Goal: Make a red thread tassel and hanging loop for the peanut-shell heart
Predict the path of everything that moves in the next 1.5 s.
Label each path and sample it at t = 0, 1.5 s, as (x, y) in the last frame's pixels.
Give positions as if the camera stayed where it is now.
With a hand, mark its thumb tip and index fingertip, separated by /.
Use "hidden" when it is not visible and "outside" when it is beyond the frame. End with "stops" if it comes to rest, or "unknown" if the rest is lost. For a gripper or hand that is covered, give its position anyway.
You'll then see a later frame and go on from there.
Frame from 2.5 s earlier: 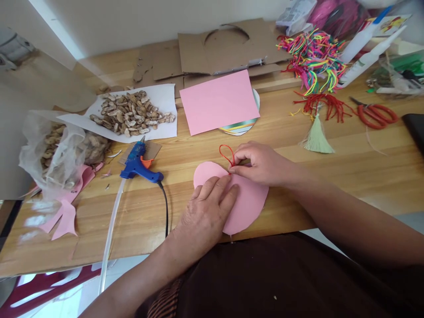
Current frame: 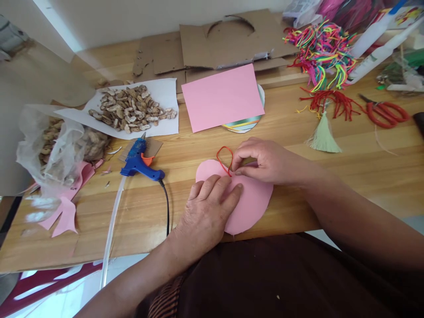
left hand: (221, 204)/(240, 187) (173, 202)/(181, 194)
right hand: (237, 169)/(236, 172) (243, 158)/(239, 158)

